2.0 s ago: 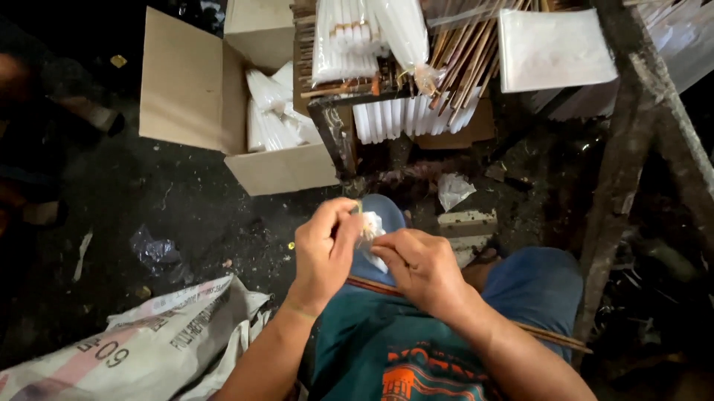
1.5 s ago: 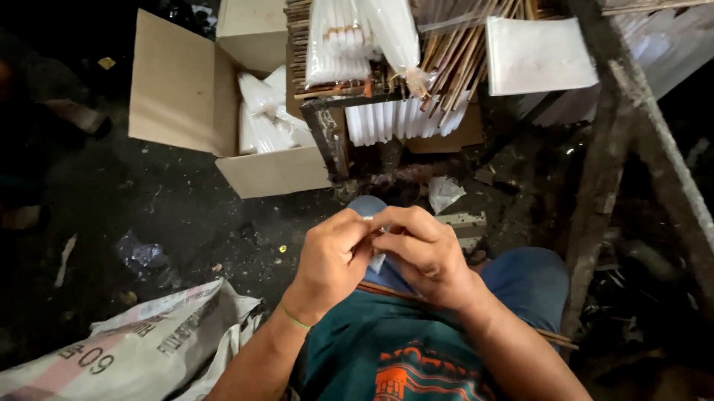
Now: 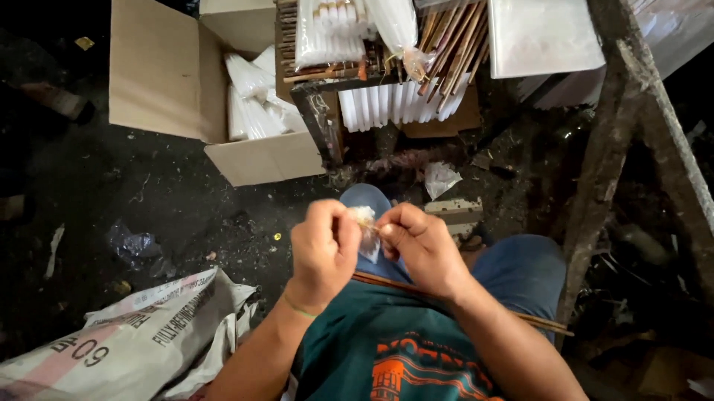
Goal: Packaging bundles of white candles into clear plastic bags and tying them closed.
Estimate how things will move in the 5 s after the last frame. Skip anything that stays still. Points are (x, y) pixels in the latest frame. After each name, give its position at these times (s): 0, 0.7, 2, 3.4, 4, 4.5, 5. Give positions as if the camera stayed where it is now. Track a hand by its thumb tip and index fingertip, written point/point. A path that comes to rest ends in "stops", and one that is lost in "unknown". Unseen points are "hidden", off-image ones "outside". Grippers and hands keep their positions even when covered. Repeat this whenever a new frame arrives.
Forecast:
white candle bundle with looped wicks: hidden hidden (438, 279) (438, 279) (438, 279) (438, 279) (452, 249)
few long wooden sticks: (457, 303) (457, 303) (457, 303) (457, 303) (457, 303) (438, 279) (465, 322)
left hand: (346, 215)/(347, 221) (362, 275)/(355, 246) (383, 246)/(375, 222) (387, 242)/(378, 224) (394, 253)/(387, 233) (435, 286)/(431, 279) (447, 322)/(440, 317)
right hand: (384, 226)/(378, 233) (355, 218)/(368, 184) (438, 216)/(443, 217) (455, 221)/(459, 219) (487, 233)/(493, 233) (484, 321)/(478, 312) (508, 234)/(443, 228)

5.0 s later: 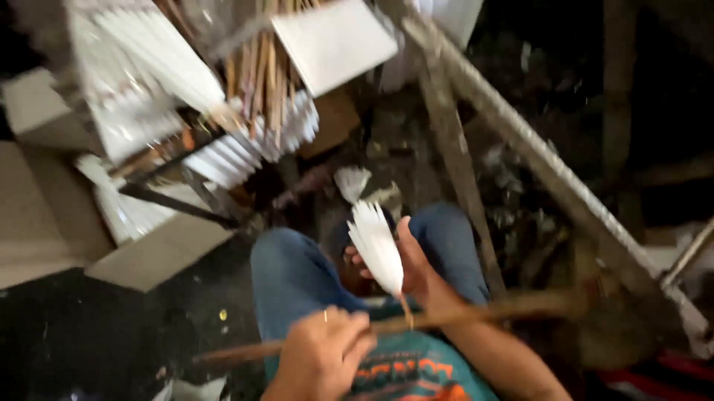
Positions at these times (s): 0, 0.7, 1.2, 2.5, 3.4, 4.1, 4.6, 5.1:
white candle bundle with looped wicks: (376, 247) (398, 214) (386, 214) (377, 223) (407, 212) (381, 212) (390, 233) (390, 237)
few long wooden sticks: (385, 326) (125, 306) (255, 43) (272, 16) hidden hidden hidden hidden
single clear plastic bag: (217, 16) (217, 16) (217, 16) (200, 1) (315, 275) (328, 233) (338, 240) (320, 218)
left hand: (371, 335)/(363, 334) (163, 320)/(174, 300) (273, 184)/(269, 165) outside (275, 238)/(288, 237) (336, 262)/(311, 237) (322, 240)/(320, 248) (289, 242)/(298, 227)
right hand: (406, 216)/(351, 238) (409, 198)/(376, 205) (396, 197)/(366, 205) (389, 203)/(372, 200) (428, 206)/(369, 190) (373, 215)/(359, 195) (394, 233)/(356, 226) (392, 245)/(354, 234)

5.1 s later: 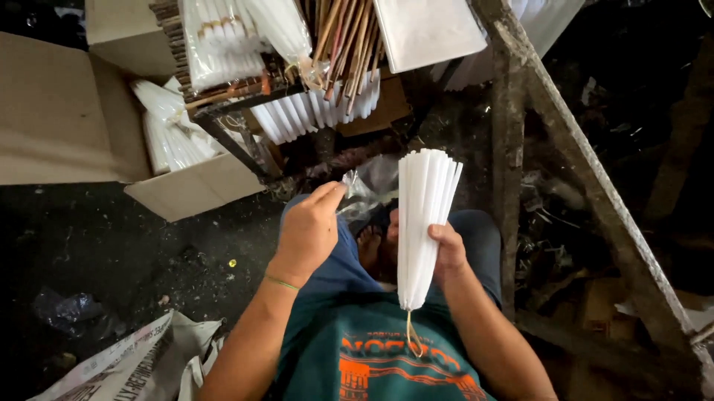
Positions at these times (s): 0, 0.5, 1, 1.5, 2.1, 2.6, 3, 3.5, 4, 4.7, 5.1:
white candle bundle with looped wicks: (423, 226) (400, 284) (420, 280) (414, 282) (303, 245) (287, 231) (305, 212) (304, 209) (284, 233) (290, 237) (304, 238)
single clear plastic bag: (368, 189) (398, 190) (392, 190) (380, 205) (313, 237) (273, 239) (296, 219) (296, 200) (279, 233) (283, 238) (295, 242)
left hand: (335, 203)/(346, 192) (378, 223)/(382, 194) (377, 225)/(395, 201) (376, 242)/(399, 217) (308, 258)/(309, 240) (268, 260)/(258, 192) (294, 241)/(280, 188) (325, 251)/(313, 225) (312, 249)/(298, 225) (297, 248)/(288, 223) (297, 238)/(294, 237)
right hand: (434, 231)/(396, 212) (419, 267)/(372, 290) (420, 264)/(393, 252) (384, 267)/(392, 251) (337, 238)/(339, 224) (325, 217)/(296, 193) (319, 240)/(325, 182) (309, 222)/(318, 197) (299, 256)/(282, 204) (308, 244)/(308, 215) (308, 243)/(316, 228)

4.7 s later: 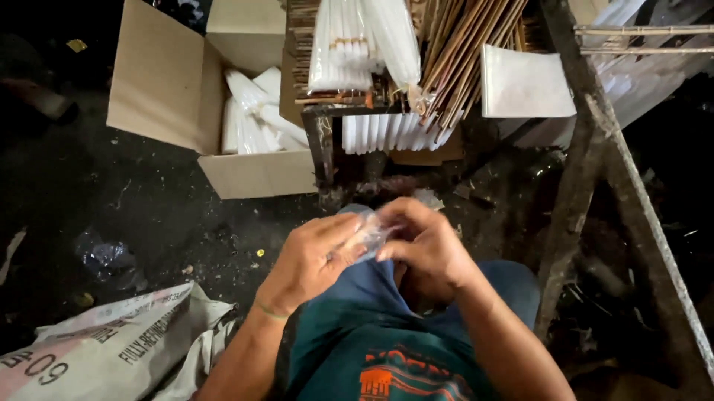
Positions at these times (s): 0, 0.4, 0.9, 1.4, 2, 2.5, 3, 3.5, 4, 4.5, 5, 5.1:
white candle bundle with looped wicks: (363, 237) (375, 242) (360, 209) (361, 238) (359, 226) (357, 225) (393, 244) stops
single clear plastic bag: (368, 235) (377, 242) (360, 209) (361, 241) (359, 226) (357, 225) (393, 244) stops
flat stack of plastic bags: (525, 84) (525, 84) (525, 84) (525, 84) (525, 84) (525, 84) (525, 84) (525, 84) (549, 79) outside (454, 1) (454, 1)
left hand: (369, 249)/(366, 224) (369, 239)/(366, 238) (388, 228)/(386, 241) (380, 258)/(379, 261) (369, 262)/(379, 286) (360, 270)/(366, 282) (382, 271)/(377, 285) stops
right hand: (375, 248)/(380, 222) (377, 248)/(387, 236) (379, 238)/(384, 237) (374, 301)/(372, 302) (386, 283)/(382, 289) (368, 295)/(367, 299) (402, 264)/(401, 257) (532, 117)/(508, 127) (556, 88)/(558, 90) outside/(479, 4) (530, 97)/(545, 85) (522, 105)/(537, 91)

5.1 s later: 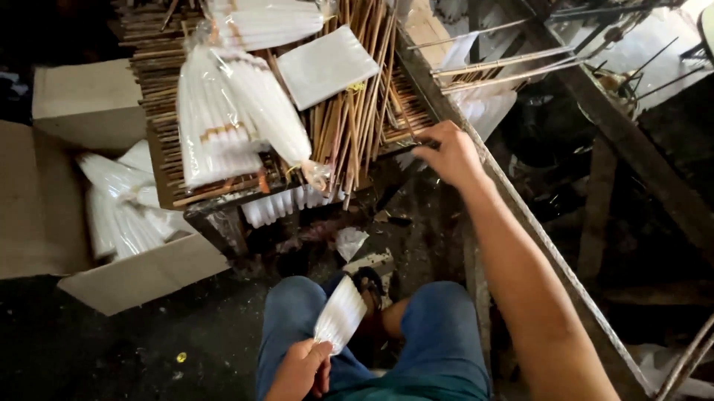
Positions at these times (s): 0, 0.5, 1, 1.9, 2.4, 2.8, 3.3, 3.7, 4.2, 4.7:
white candle bundle with looped wicks: (339, 315) (343, 315) (338, 319) (338, 312) (345, 318) (338, 322) (334, 326) (338, 326) (340, 345) (337, 331)
single clear plastic bag: (339, 315) (343, 315) (338, 319) (338, 312) (345, 318) (338, 322) (334, 326) (338, 326) (340, 345) (337, 331)
yellow rubber band: hidden (458, 135) (380, 289) (368, 321) (360, 340) (342, 348) (331, 358) hidden hidden hidden
left hand: (330, 341)/(328, 367) (330, 340)/(328, 366) (321, 341)/(325, 370) (346, 326)/(342, 347) (339, 326)/(343, 353) (329, 341)/(331, 362) (331, 358)/(321, 379) (325, 370)/(318, 376) (302, 376)/(296, 392) (308, 359)/(306, 369)
right hand: (413, 150)/(422, 133) (461, 144)/(456, 145) (388, 290)/(388, 296) (363, 350)/(369, 355) (367, 336)/(364, 340) (356, 346)/(354, 346) (346, 345)/(343, 350) (324, 346)/(326, 346) (293, 373)/(295, 372) (326, 372)/(317, 366)

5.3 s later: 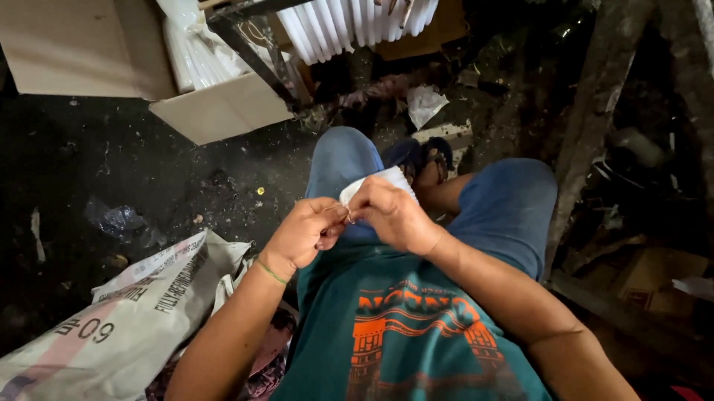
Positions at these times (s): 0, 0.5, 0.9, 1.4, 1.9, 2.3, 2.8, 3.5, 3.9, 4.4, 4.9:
white candle bundle with looped wicks: (375, 189) (373, 191) (371, 191) (375, 209) (346, 198) (308, 202) (318, 201) (326, 196) (327, 202) stops
single clear plastic bag: (375, 189) (373, 191) (371, 191) (375, 209) (346, 198) (308, 202) (318, 201) (326, 196) (327, 202) stops
yellow rubber band: (349, 217) (349, 213) (349, 210) (336, 211) (320, 211) (316, 202) (311, 190) (325, 182) (321, 184) hidden hidden
left hand: (345, 211)/(341, 220) (349, 206)/(346, 217) (351, 216)/(348, 224) (328, 227)/(329, 237) (314, 202)/(304, 218) (295, 204)/(283, 226) (307, 198)/(296, 218) (309, 175)/(310, 175) (314, 184)/(321, 189) (316, 182)/(318, 186) (316, 178)/(321, 184)
right hand: (353, 212)/(353, 214) (354, 214)/(349, 222) (360, 204)/(359, 214) (326, 204)/(319, 212) (335, 214)/(328, 191) (305, 211)/(288, 202) (316, 187)/(311, 195) (336, 164)/(335, 172) (327, 169)/(327, 174) (319, 184)/(315, 175) (332, 164)/(330, 167)

